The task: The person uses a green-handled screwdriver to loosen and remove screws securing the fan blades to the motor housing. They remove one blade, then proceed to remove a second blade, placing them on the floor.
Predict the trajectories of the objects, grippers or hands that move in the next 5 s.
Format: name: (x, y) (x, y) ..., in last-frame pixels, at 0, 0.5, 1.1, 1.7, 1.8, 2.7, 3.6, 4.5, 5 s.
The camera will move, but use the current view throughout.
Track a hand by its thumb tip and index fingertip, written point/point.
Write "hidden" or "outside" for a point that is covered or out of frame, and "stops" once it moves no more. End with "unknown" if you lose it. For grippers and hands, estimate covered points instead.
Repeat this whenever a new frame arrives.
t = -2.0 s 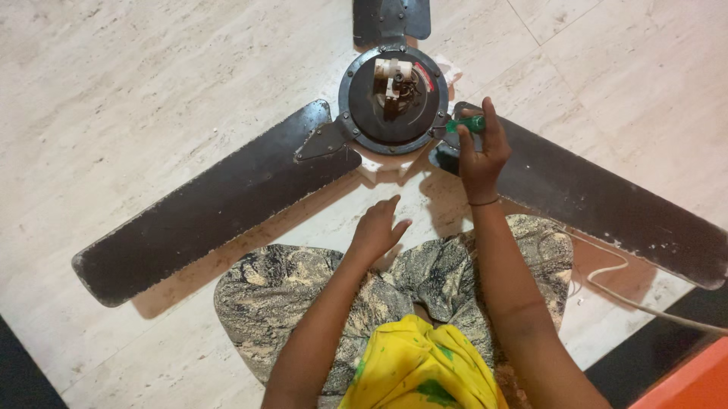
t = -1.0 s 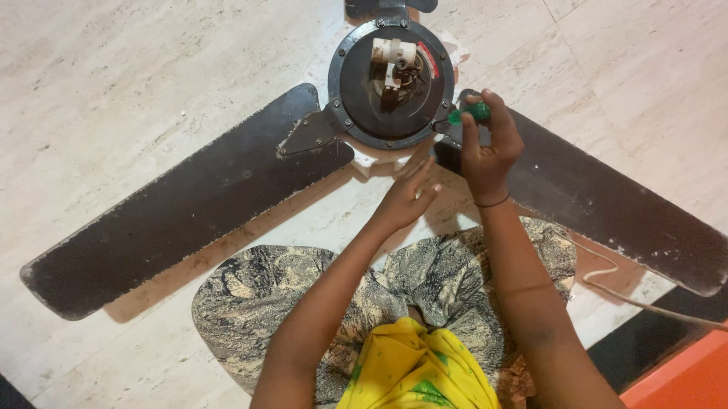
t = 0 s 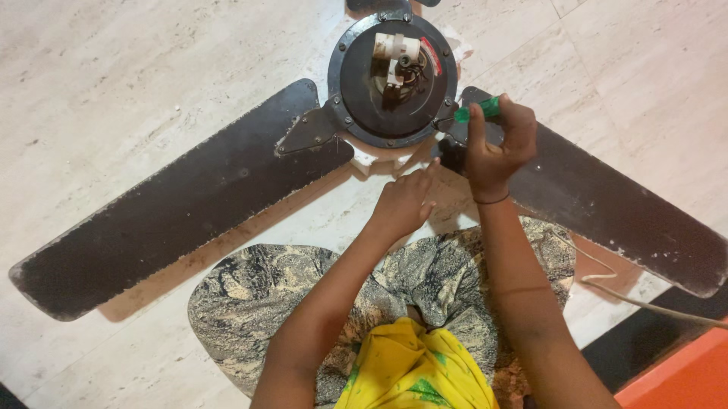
green-handled screwdriver: (469, 112) (454, 119) (463, 115) (465, 116) (465, 117) stops
right hand: (472, 106)/(493, 96) (439, 132)/(466, 112) (463, 107)/(483, 102) (484, 119)/(490, 105) (472, 125)/(486, 113) (467, 122)/(483, 115) (463, 120)/(477, 114) (468, 122)/(471, 108) (476, 121)/(482, 110)

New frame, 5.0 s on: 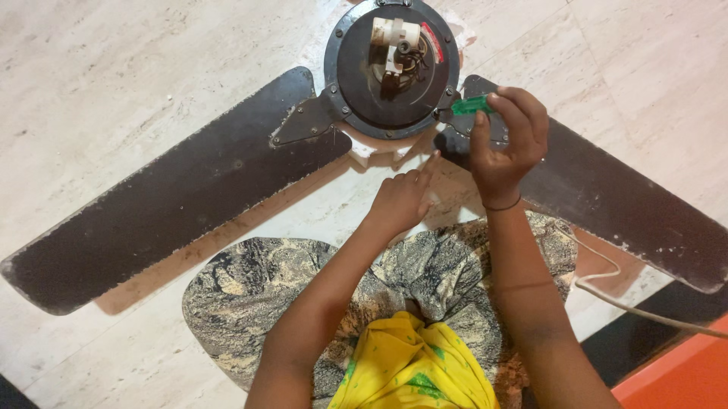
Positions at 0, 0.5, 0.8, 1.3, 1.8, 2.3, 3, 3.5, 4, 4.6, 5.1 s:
right hand: (482, 110)/(489, 97) (466, 106)/(481, 100) (465, 110)/(482, 92) (446, 121)/(470, 101) (453, 107)/(472, 96) (462, 110)/(482, 100) (475, 106)/(487, 95) (469, 109)/(481, 102) (479, 104)/(490, 83) (451, 119)/(478, 103) (451, 124)/(475, 102)

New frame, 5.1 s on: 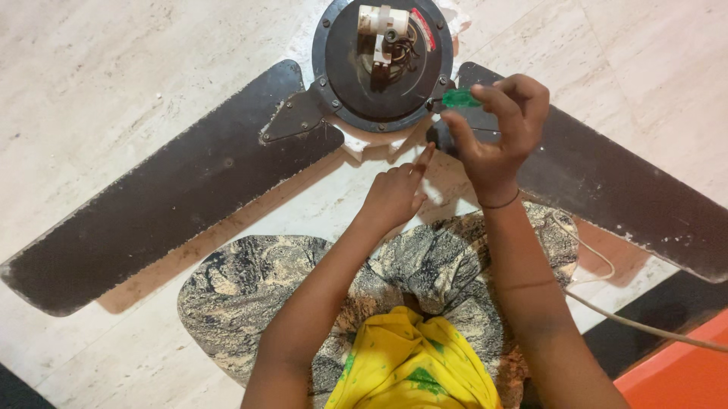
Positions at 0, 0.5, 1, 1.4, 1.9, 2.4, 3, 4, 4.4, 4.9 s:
green-handled screwdriver: (458, 99) (460, 98) (457, 101) (461, 98) (534, 142) (534, 157) (520, 139) (499, 97) (485, 93) (452, 89)
left hand: (421, 197)/(428, 141) (424, 197)/(428, 142) (426, 197)/(429, 141) (419, 192)/(428, 136) (431, 79)/(441, 62) (444, 52)/(442, 49) (359, 144)/(370, 142) (418, 135)/(435, 116) (426, 135)/(438, 110) (431, 135)/(442, 104)
right hand: (448, 116)/(473, 93) (454, 111)/(479, 92) (448, 108)/(475, 89) (479, 104)/(487, 83) (564, 148)/(583, 127) (559, 160)/(582, 138) (529, 143)/(553, 132) (514, 95)/(552, 92) (495, 88)/(533, 84) (452, 78)/(460, 55)

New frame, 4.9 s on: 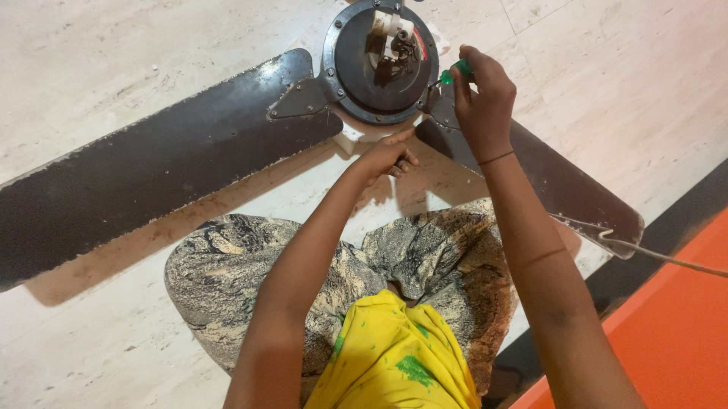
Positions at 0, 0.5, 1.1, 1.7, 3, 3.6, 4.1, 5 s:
left hand: (406, 149)/(410, 130) (407, 149)/(413, 132) (430, 136)/(417, 154) (426, 133)/(419, 152) stops
right hand: (453, 67)/(461, 50) (466, 68)/(478, 45) (464, 66)/(470, 46) (461, 53)/(470, 31) (474, 58)/(485, 35) (466, 65)/(470, 46) (464, 63)/(467, 51) (469, 58)/(470, 47)

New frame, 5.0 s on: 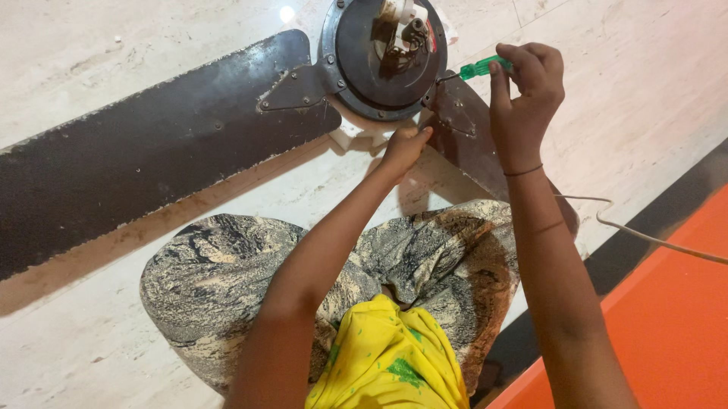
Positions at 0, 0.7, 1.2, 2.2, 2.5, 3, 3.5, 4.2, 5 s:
green-handled screwdriver: (474, 69) (476, 68) (475, 70) (481, 72) (477, 71) (479, 72) (475, 76) (476, 79) (475, 87)
left hand: (429, 130)/(420, 149) (429, 128)/(418, 147) (428, 129)/(420, 147) (427, 130)/(414, 148) (426, 129)/(414, 148) (426, 132)/(416, 149) (426, 133)/(413, 151) (417, 136)/(405, 154) (405, 147)/(397, 163)
right hand: (494, 55)/(498, 43) (502, 60)/(502, 44) (493, 74)/(500, 53) (510, 68)/(512, 43) (500, 69)/(501, 56) (511, 75)/(505, 57) (493, 70)/(496, 57) (496, 87)/(502, 67) (493, 97)/(505, 78)

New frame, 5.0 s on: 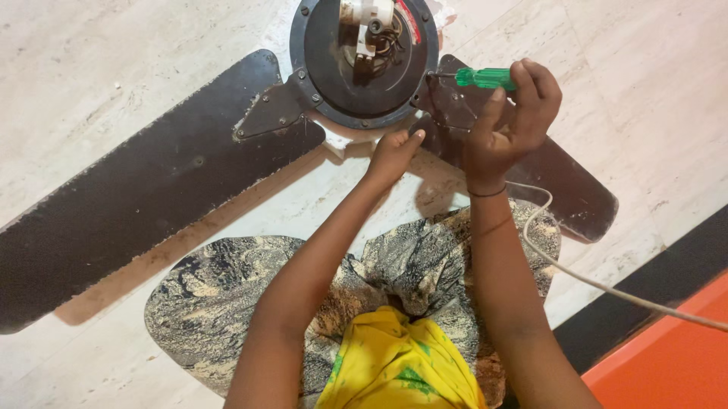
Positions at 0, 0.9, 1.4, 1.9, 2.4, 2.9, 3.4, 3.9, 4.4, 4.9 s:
green-handled screwdriver: (475, 77) (476, 77) (479, 77) (478, 76) (467, 77) (463, 80) (467, 78) (469, 71) (470, 75) (507, 62)
small metal screw: (430, 75) (431, 70) (430, 72) (429, 74) (429, 72) (426, 72) (429, 72) (431, 67) (431, 69) (444, 64)
left hand: (421, 133)/(412, 154) (420, 136)/(408, 159) (420, 137)/(407, 161) (420, 139)/(404, 162) (417, 139)/(401, 162) (417, 137)/(401, 162) (417, 137)/(402, 161) (414, 136)/(401, 160) (413, 137)/(402, 161) (401, 130)/(391, 136)
right hand: (502, 88)/(516, 63) (503, 89)/(520, 66) (505, 88)/(524, 64) (503, 83)/(520, 59) (481, 79)/(496, 67) (468, 81)/(489, 73) (482, 80)/(491, 62) (480, 78)/(508, 53) (490, 83)/(501, 58) (524, 70)/(563, 41)

